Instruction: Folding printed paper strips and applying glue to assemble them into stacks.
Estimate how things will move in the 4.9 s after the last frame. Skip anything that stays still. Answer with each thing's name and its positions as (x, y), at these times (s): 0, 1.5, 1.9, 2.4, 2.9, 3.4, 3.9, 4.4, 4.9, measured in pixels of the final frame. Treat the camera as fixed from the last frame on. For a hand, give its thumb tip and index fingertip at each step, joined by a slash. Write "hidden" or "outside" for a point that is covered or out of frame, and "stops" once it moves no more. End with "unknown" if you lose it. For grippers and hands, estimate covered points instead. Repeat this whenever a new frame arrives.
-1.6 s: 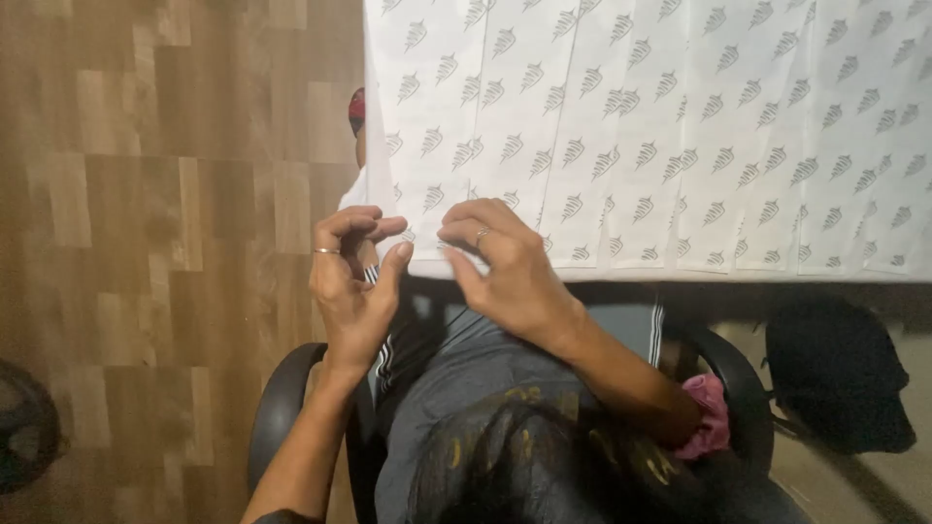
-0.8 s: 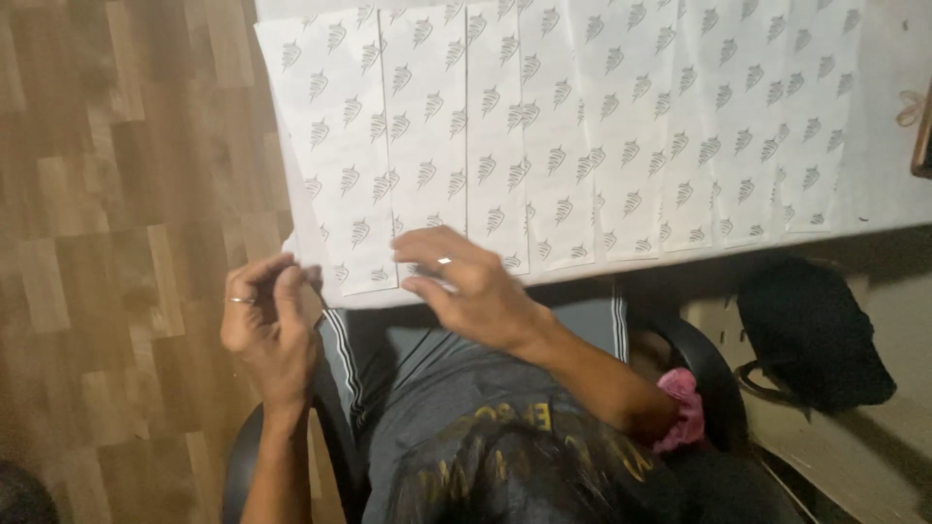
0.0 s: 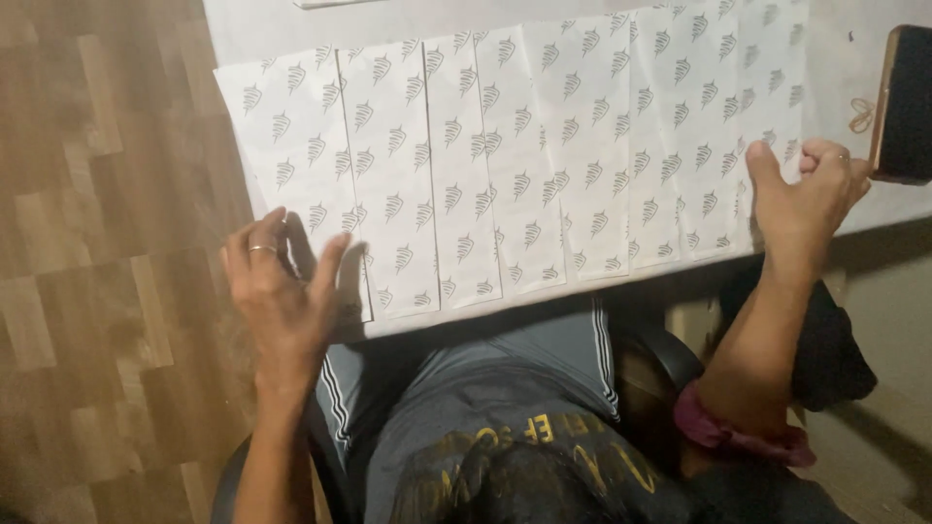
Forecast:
stack of leaf-printed paper strips: (532, 167) (477, 158) (477, 154) (474, 152) (468, 157) (471, 161) (471, 161) (451, 170) (480, 152)
left hand: (347, 239)/(284, 214) (496, 262)/(498, 243) (539, 265)/(528, 253) (489, 273)/(510, 250) (371, 249)/(360, 291) (271, 231)/(256, 211) (308, 206)/(292, 234) (417, 225)/(361, 183) (473, 223)/(425, 172)
right hand: (760, 151)/(799, 151) (528, 284)/(545, 209) (540, 261)/(544, 247) (550, 257)/(546, 250) (425, 273)/(423, 256) (650, 170)/(632, 186) (670, 171)/(712, 149) (516, 203)/(542, 147) (498, 198)/(526, 85)

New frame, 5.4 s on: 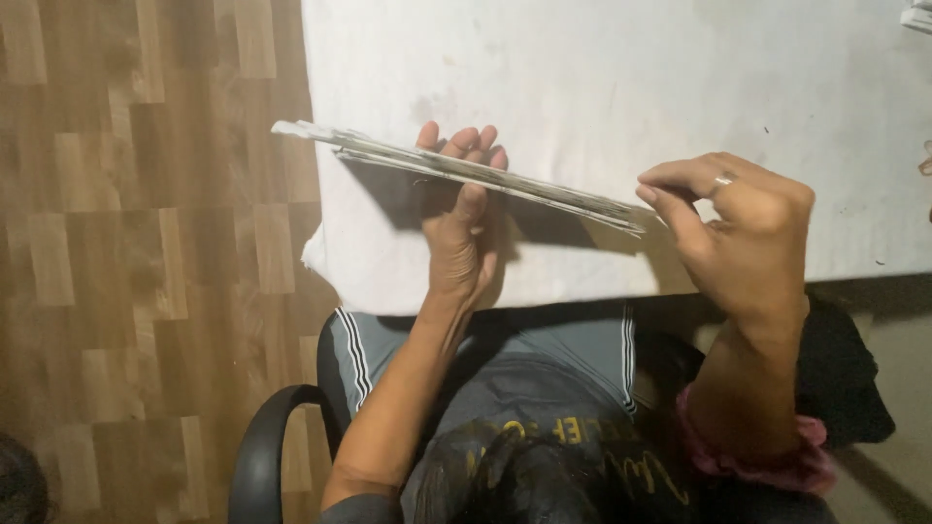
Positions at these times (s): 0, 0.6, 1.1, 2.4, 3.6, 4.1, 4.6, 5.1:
stack of leaf-printed paper strips: (473, 175) (537, 174) (581, 186) (623, 179) (925, 290) hidden hidden hidden
leaf-printed paper strip: hidden outside outside outside outside outside outside (749, 121)
left hand: (477, 185)/(436, 130) (540, 197)/(477, 121) (521, 207)/(496, 132) (541, 183)/(458, 32) outside outside outside (741, 172)/(755, 134)
right hand: (644, 178)/(645, 182) (621, 193)/(657, 181) (649, 193)/(711, 129) (744, 201)/(775, 170) (921, 247)/outside unknown

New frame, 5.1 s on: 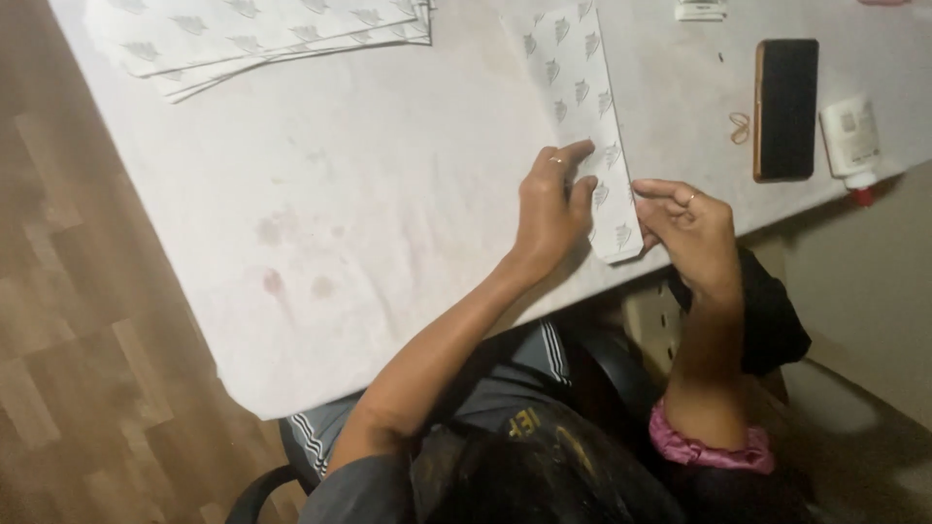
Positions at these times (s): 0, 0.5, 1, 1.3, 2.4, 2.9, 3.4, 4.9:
leaf-printed paper strip: (585, 124) (566, 95) (569, 94) (567, 94) (563, 99) (616, 105) (604, 109) (621, 109)
bunch of leaf-printed paper strips: (262, 29) (262, 29) (262, 29) (262, 29) (262, 29) outside outside (165, 48)
left hand: (584, 179)/(584, 144) (603, 226)/(596, 218) (595, 215)/(596, 220) (591, 209)/(592, 216) outside outside outside (586, 248)/(587, 241)
right hand: (639, 206)/(639, 184) (615, 188)/(619, 173) (611, 208)/(616, 200) (609, 207)/(619, 199) (621, 199)/(637, 197) (652, 211)/(663, 210) (644, 209)/(664, 206) (602, 238)/(604, 229)

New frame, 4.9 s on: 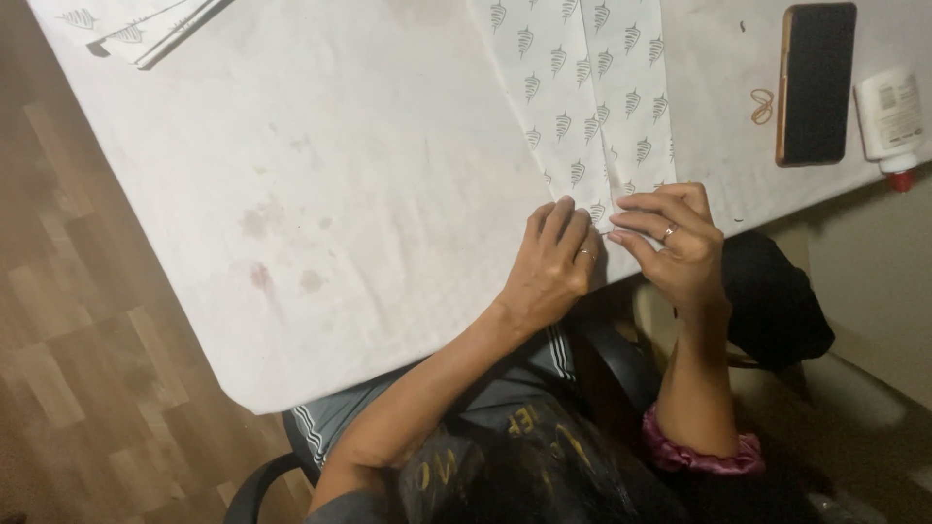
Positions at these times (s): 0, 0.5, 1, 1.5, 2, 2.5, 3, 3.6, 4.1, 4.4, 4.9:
leaf-printed paper strip: hidden hidden hidden hidden hidden hidden hidden hidden hidden (459, 148) (481, 136)
leaf-printed paper strip: hidden hidden hidden hidden hidden hidden hidden (433, 149) (414, 151) (374, 164) (369, 158)
bunch of leaf-printed paper strips: (138, 22) (138, 22) (138, 22) (138, 22) outside (228, 22) (417, 138) (262, 177) (243, 198) stops
left hand: (592, 237)/(593, 230) (591, 236)/(593, 226) (591, 224)/(586, 227) (579, 228)/(591, 228) outside outside (407, 179)/(412, 205) (286, 229)/(214, 221) (410, 215)/(374, 196) (366, 224)/(326, 209) (531, 256)/(530, 248)
right hand: (609, 227)/(610, 217) (612, 216)/(610, 218) (607, 211)/(614, 216) (609, 212)/(614, 210) (618, 218)/(615, 214) (620, 214)/(620, 214) (479, 208)/(494, 169) (488, 213)/(505, 191) (488, 203)/(489, 199) (512, 194)/(514, 196) (547, 187)/(548, 191)

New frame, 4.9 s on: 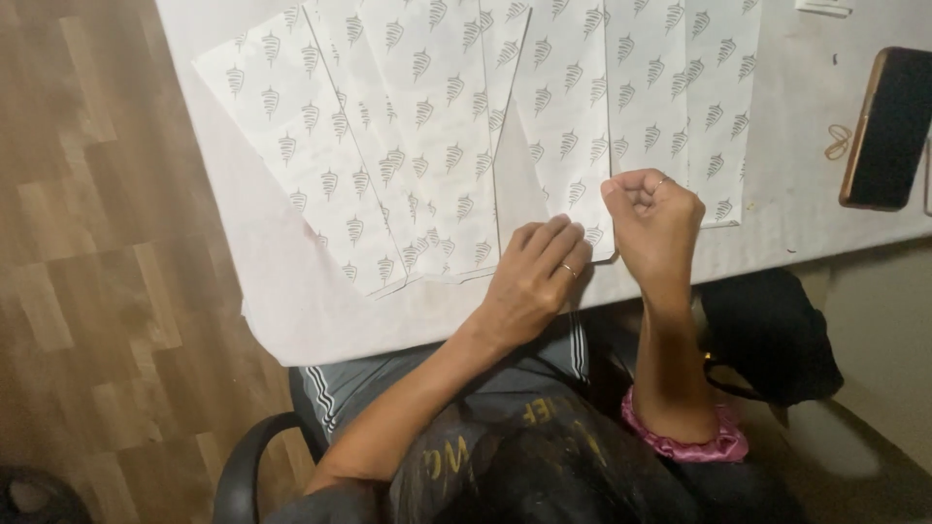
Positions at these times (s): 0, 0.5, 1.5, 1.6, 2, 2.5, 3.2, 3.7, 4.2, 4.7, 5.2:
leaf-printed paper strip: (566, 122) (592, 116) (601, 117) (599, 118) (595, 120) (595, 129) stops
leaf-printed paper strip: (440, 128) (440, 128) (440, 128) (440, 128) (440, 128) (439, 124) (477, 111) (518, 112) (521, 112) (526, 117) (533, 123)
left hand: (588, 252)/(590, 244) (605, 248)/(609, 240) (607, 245)/(605, 252) (607, 246)/(603, 254) (552, 231)/(565, 247) (444, 215)/(424, 183) (478, 224)/(435, 187) (519, 249)/(527, 243) (530, 260)/(535, 252) (544, 258)/(541, 253) (548, 254)/(541, 256)
right hand: (613, 186)/(612, 190) (625, 241)/(631, 239) (625, 244)/(632, 242) (620, 245)/(624, 238) (638, 237)/(625, 237) (461, 238)/(495, 218) (507, 224)/(523, 225) (544, 221)/(573, 204) (557, 256)/(560, 248) (564, 252)/(565, 251) (562, 251)/(564, 255)

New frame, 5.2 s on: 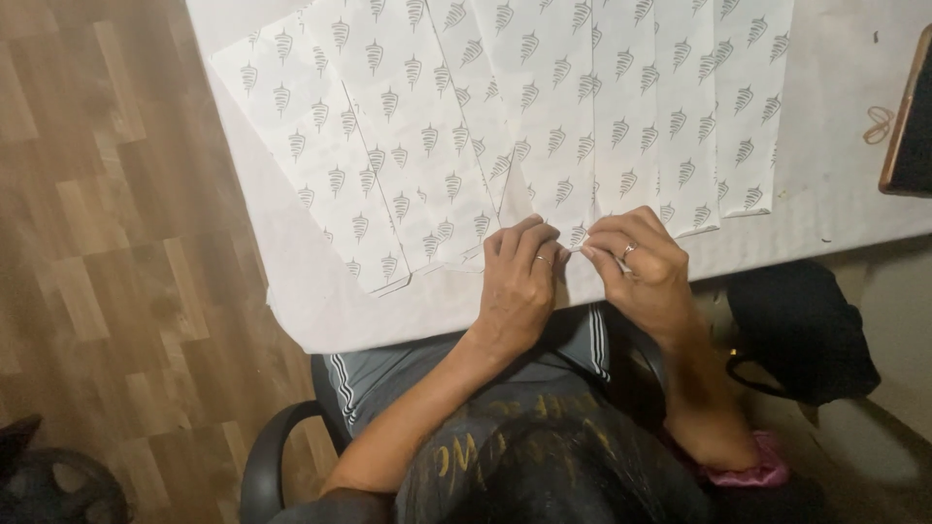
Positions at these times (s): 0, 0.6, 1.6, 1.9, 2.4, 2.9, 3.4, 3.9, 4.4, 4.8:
leaf-printed paper strip: (550, 112) (547, 112) (540, 122) (540, 122) (540, 122) (549, 124) (563, 124) (559, 133) stops
leaf-printed paper strip: (478, 87) (478, 87) (449, 133) (456, 132) (461, 132) (473, 132) (480, 130) (478, 142) stops
leaf-printed paper strip: (408, 128) (408, 128) (408, 128) (408, 128) (408, 128) (408, 128) (408, 128) (367, 135) (411, 155) (409, 158)
bunch of leaf-printed paper strips: (315, 148) (315, 148) (315, 148) (315, 148) (315, 148) (315, 148) (315, 148) (286, 159) (302, 171) (302, 176)
left hand: (566, 245)/(558, 247) (548, 244)/(555, 246) (494, 269)/(493, 252) (496, 265)/(494, 255) (490, 254)/(486, 254) (494, 263)/(509, 239) (505, 268)/(520, 240) (388, 246)/(385, 209) (391, 266)/(378, 235) (444, 288)/(433, 271)
right hand: (580, 241)/(583, 245) (599, 233)/(589, 231) (498, 275)/(496, 244) (502, 272)/(506, 261) (504, 256)/(516, 258) (571, 246)/(563, 225) (574, 250)/(581, 220) (454, 271)/(438, 239) (449, 291)/(446, 253) (454, 289)/(445, 264)

